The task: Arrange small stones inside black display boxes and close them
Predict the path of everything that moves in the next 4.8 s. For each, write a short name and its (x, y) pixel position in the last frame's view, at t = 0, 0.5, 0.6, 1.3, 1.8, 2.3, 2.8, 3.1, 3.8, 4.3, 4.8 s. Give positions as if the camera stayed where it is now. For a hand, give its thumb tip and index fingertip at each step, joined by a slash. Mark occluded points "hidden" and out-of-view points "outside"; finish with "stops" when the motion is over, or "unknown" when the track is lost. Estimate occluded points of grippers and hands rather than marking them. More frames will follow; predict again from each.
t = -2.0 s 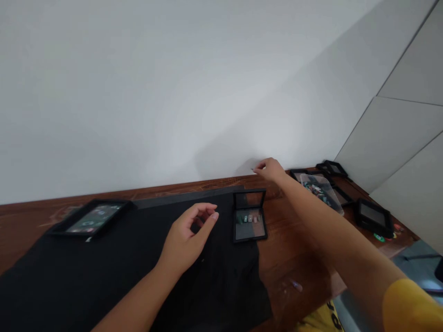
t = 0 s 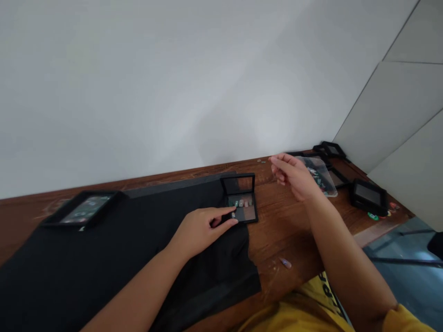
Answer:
small gray stone: (260, 161) (260, 161) (261, 160) (258, 157) (241, 210) (231, 209) (232, 210) (234, 212) (235, 215) (236, 214) (238, 216)
right hand: (269, 156)/(272, 162) (268, 165)/(262, 160) (266, 165)/(261, 160) (261, 159)/(259, 157) (241, 209)/(246, 210) (230, 212)/(239, 214) (233, 209)/(238, 210) (249, 184)/(252, 188) (268, 168)/(271, 172) (265, 168)/(270, 173) (246, 208)/(242, 209)

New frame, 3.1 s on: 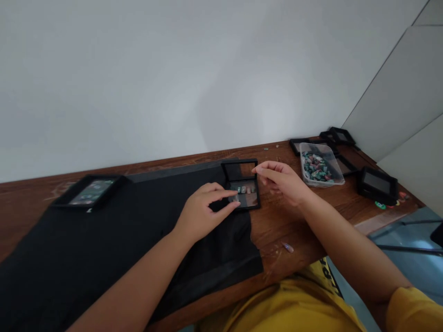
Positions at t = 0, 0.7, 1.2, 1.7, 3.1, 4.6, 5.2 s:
left hand: (236, 198)/(236, 193) (237, 200)/(235, 194) (238, 200)/(238, 197) (236, 202)/(233, 200) (234, 202)/(234, 199) (232, 203)/(231, 201) (228, 200)/(227, 199)
right hand: (251, 169)/(254, 174) (272, 154)/(274, 158) (268, 153)/(274, 159) (248, 194)/(243, 195) (244, 203)/(242, 205) (240, 207)/(236, 203) (272, 142)/(271, 139)

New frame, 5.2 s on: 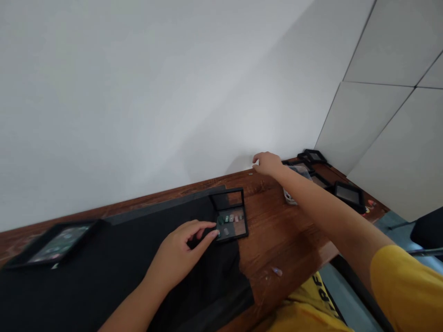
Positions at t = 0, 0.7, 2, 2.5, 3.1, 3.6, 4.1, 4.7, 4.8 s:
small green stone: (251, 173) hidden (261, 193) (260, 196) (262, 205) (235, 227) stops
right hand: (255, 166)/(254, 163) (250, 173)/(253, 168) (262, 194)/(261, 193) (266, 195)/(260, 196) (265, 205)/(266, 206) (235, 229)/(238, 231) (236, 226)/(236, 228) (264, 259)/(259, 244) (282, 278)/(270, 255)

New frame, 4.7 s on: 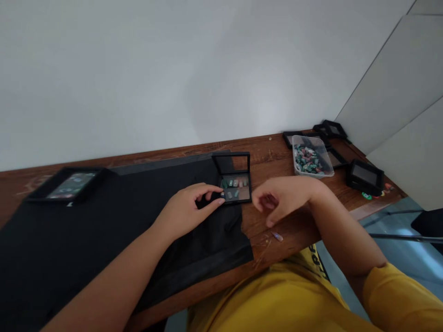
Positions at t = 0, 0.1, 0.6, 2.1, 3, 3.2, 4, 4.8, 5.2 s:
elongated lilac stone: (278, 236) (278, 236) hidden (250, 217) (249, 221) (249, 223) (252, 223) (251, 222) (248, 219)
right hand: (265, 226)/(262, 212) (281, 245)/(271, 223) (271, 231)/(264, 221) (254, 221)/(252, 217) (251, 223)/(248, 219) (253, 225)/(249, 222) (254, 222)/(250, 223) (254, 221)/(250, 221) (251, 219)/(248, 219)

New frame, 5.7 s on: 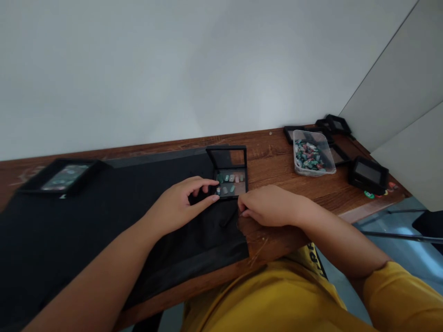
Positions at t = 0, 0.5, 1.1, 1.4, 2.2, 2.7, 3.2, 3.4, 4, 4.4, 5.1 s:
elongated lilac stone: hidden hidden hidden hidden hidden (259, 202) (259, 203) (260, 205) (265, 205) (266, 206) (236, 196)
right hand: (246, 213)/(244, 213) (249, 209)/(246, 209) (247, 189)/(243, 188) (259, 187)/(252, 180) (267, 185)/(262, 186) (265, 183)/(260, 180) (262, 208)/(259, 202) (261, 207)/(259, 205) (262, 202)/(263, 197) (267, 205)/(262, 198) (235, 192)/(238, 191)

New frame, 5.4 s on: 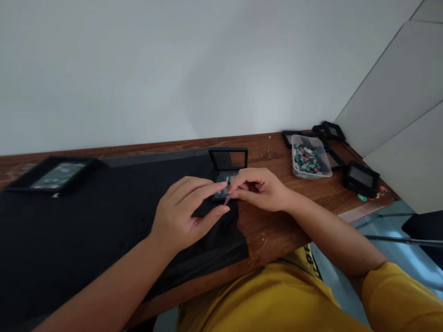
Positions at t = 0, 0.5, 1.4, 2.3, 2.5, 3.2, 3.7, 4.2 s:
elongated lilac stone: (228, 198) (225, 192) (223, 190) (221, 195) stops
left hand: (224, 200)/(227, 187) (218, 190)/(222, 190) (217, 188)/(222, 189) (223, 192)/(216, 198) (222, 192)/(216, 198) stops

